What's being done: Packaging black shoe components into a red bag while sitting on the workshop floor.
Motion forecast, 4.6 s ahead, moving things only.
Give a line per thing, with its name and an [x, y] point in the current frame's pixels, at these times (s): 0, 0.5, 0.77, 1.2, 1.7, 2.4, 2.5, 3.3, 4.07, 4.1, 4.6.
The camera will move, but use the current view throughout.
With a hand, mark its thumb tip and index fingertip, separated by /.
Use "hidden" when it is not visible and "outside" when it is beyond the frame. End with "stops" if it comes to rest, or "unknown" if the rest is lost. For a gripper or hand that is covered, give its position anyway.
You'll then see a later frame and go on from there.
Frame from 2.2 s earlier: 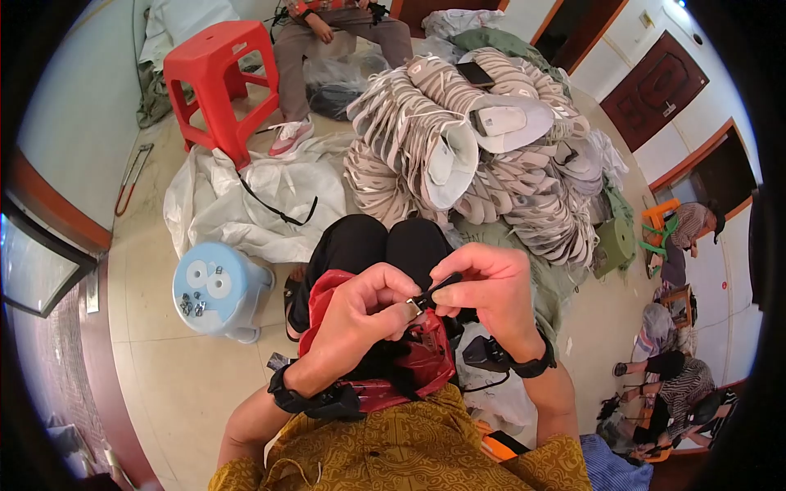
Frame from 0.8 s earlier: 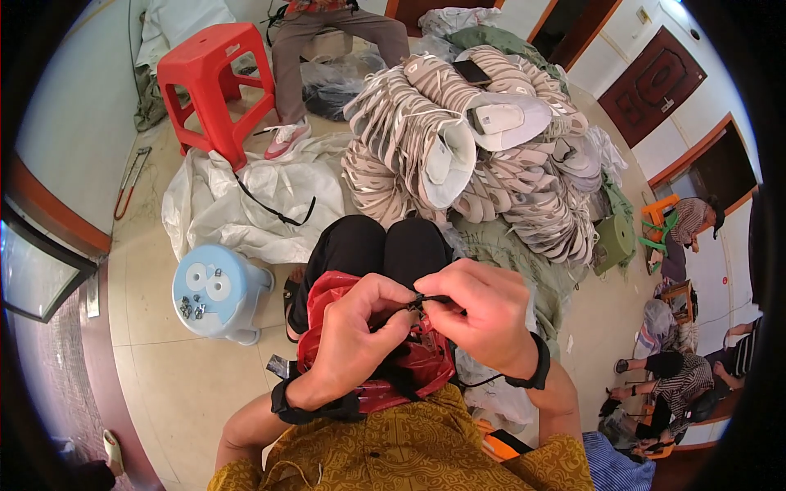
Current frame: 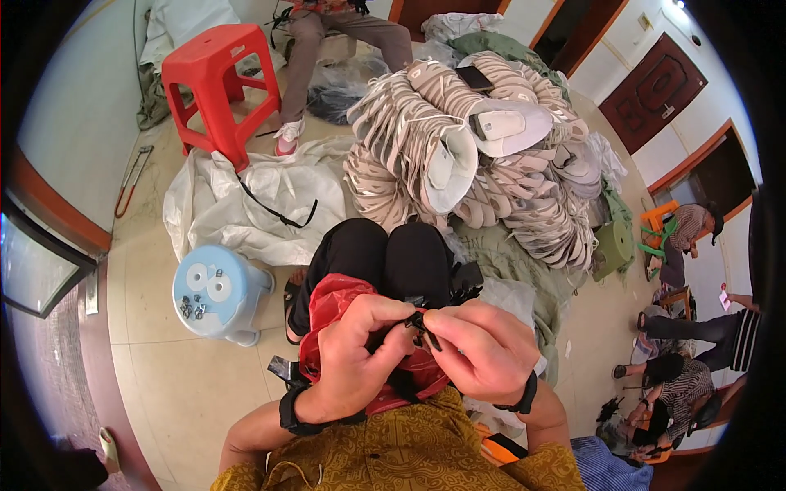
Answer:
black shoe strap: [426, 331] [426, 350] [433, 349] [386, 339] hidden hidden hidden hidden hidden hidden hidden
small metal buckle: [414, 322] [420, 339] [424, 339] hidden hidden hidden hidden hidden hidden hidden hidden
left hand: [408, 331]/[402, 312] [412, 339]/[409, 323] [408, 336]/[428, 318] [373, 320]/[385, 305] [399, 323]/[404, 303] [398, 315]/[400, 302] [392, 313]/[394, 302] [424, 340]/[421, 336] [418, 320]/[415, 329] [420, 322]/[416, 330] [409, 327]/[413, 318]
right hand: [440, 330]/[437, 311] [432, 359]/[438, 346] [438, 351]/[447, 343] [418, 343]/[430, 329] [426, 335]/[450, 335] [428, 331]/[446, 323] [424, 329]/[446, 322] [459, 379]/[465, 362] [435, 345]/[465, 345] [439, 356]/[466, 348] [433, 350]/[449, 340]

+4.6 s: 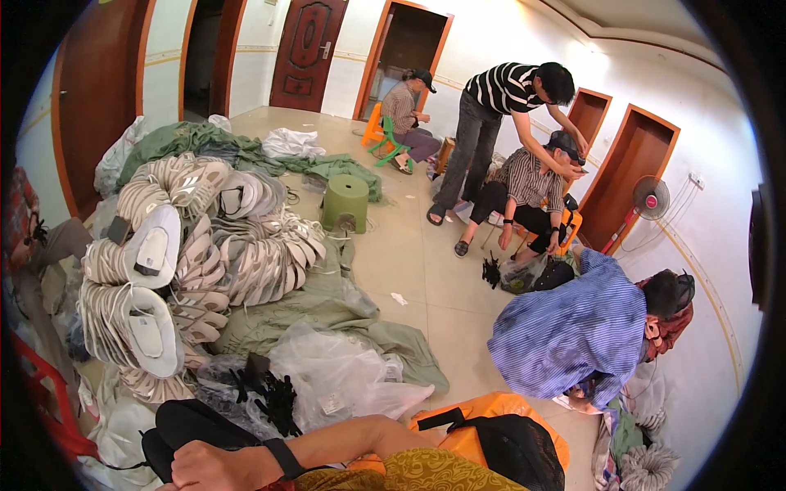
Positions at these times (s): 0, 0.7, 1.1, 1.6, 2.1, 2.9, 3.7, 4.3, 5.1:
left hand: outside outside outside outside outside outside outside outside outside/[185, 490]
right hand: outside outside outside/[186, 486] outside outside outside outside outside [172, 487]/[177, 490]

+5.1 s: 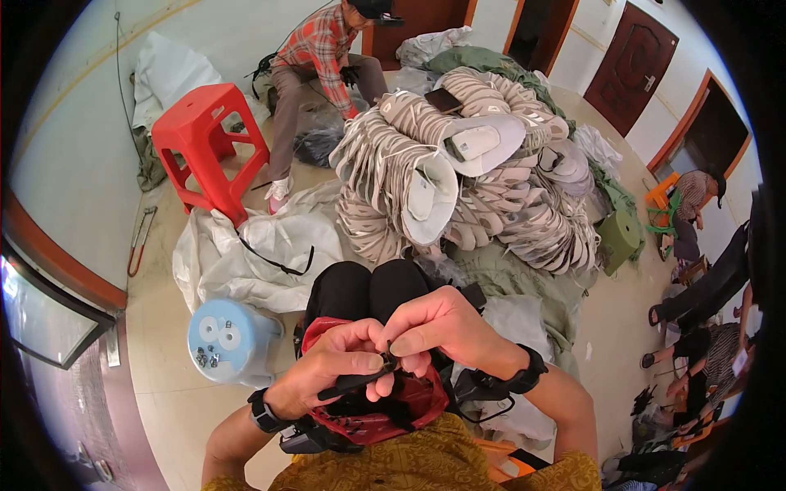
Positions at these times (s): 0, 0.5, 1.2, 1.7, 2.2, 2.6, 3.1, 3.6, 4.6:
black shoe strap: [354, 383] [361, 388] [359, 394] [367, 395] [370, 396] [373, 399] [376, 403] [375, 404] [375, 409]
small metal buckle: [389, 361] [400, 369] [397, 378] [403, 377] [408, 380] [408, 384] [409, 392] [408, 390] [408, 401]
left hand: [381, 358]/[385, 351] [389, 363]/[393, 359] [394, 367]/[395, 365] [403, 370]/[404, 368] [401, 372]/[402, 370] [400, 378]/[401, 376] [401, 381]/[404, 381] [400, 384]/[399, 385] [403, 387]/[405, 391]
right hand: [393, 344]/[388, 347] [402, 356]/[398, 356] [394, 364]/[411, 370] [408, 372]/[411, 367] [423, 376]/[411, 368] [426, 378]/[414, 373] [434, 379]/[424, 377] [429, 383]/[422, 375] [419, 392]/[411, 383]

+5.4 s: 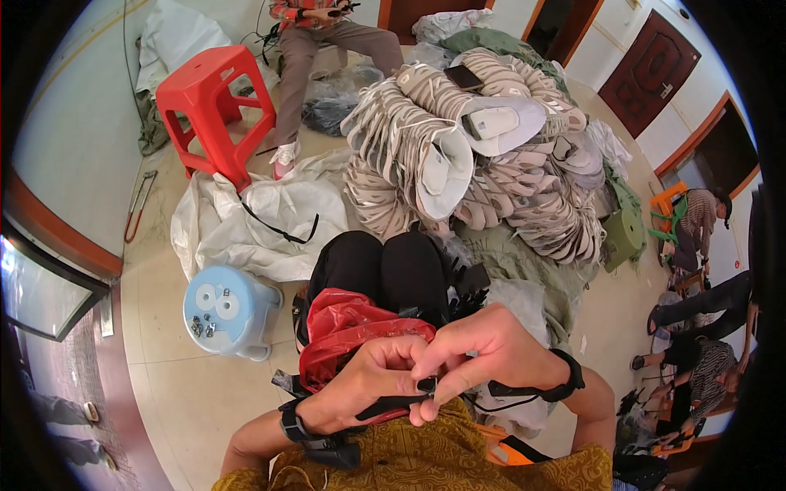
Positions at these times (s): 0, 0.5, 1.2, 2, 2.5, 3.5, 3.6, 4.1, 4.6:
black shoe strap: [393, 401] [391, 401] [385, 400] [418, 337] [411, 341] [417, 336] [416, 333] [415, 337] [415, 310]
small metal buckle: [430, 387] [429, 384] [428, 384] [417, 340] [414, 346] [419, 336] [418, 332] [418, 334] [416, 315]
left hand: [429, 375]/[433, 369] [426, 374]/[430, 370] [419, 376]/[430, 369] [397, 343]/[401, 336] [404, 349]/[412, 324] [408, 343]/[411, 315] [408, 340]/[411, 309] [409, 340]/[413, 314] [400, 320]/[407, 306]
right hand: [438, 394]/[426, 375] [442, 396]/[419, 371] [433, 401]/[419, 375] [426, 339]/[426, 319] [423, 342]/[422, 325] [424, 335]/[423, 314] [425, 330]/[425, 311] [426, 330]/[427, 313] [413, 328]/[413, 303]

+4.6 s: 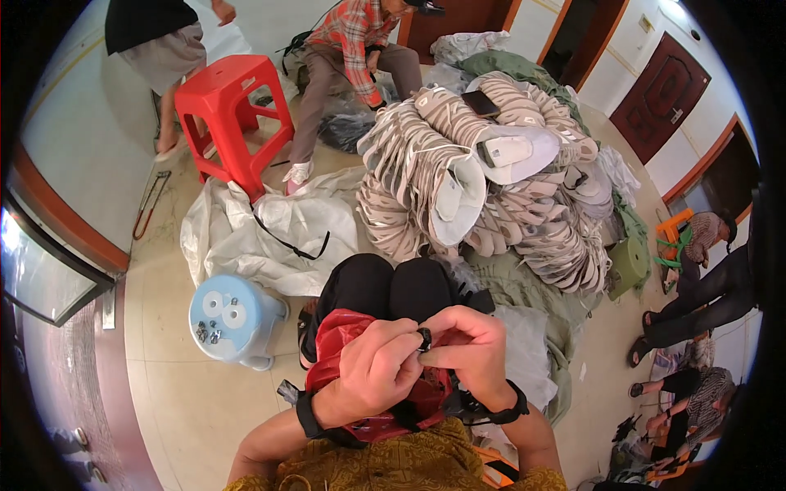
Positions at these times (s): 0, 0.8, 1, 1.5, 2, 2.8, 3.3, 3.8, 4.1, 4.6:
black shoe strap: [424, 338] [436, 341] [437, 345] [434, 356] [427, 358] [423, 372] [432, 370] [434, 392] [424, 380] [424, 404]
small metal buckle: [424, 342] [438, 346] [440, 347] [442, 355] [437, 357] [436, 374] [440, 368] [442, 391] [427, 378] [429, 401]
left hand: [408, 346]/[416, 335] [436, 365]/[432, 322] [441, 369]/[435, 325] [447, 371]/[448, 341] [441, 374]/[444, 347] [429, 388]/[433, 361] [433, 391]/[433, 367] [428, 404]/[436, 386] [414, 395]/[415, 383] [417, 407]/[414, 396]
right hand: [420, 355]/[422, 332] [440, 355]/[449, 325] [444, 355]/[453, 327] [449, 357]/[452, 320] [450, 362]/[453, 330] [450, 381]/[462, 358] [454, 367]/[457, 350] [453, 396]/[459, 389] [443, 390]/[455, 381] [435, 413]/[451, 397]

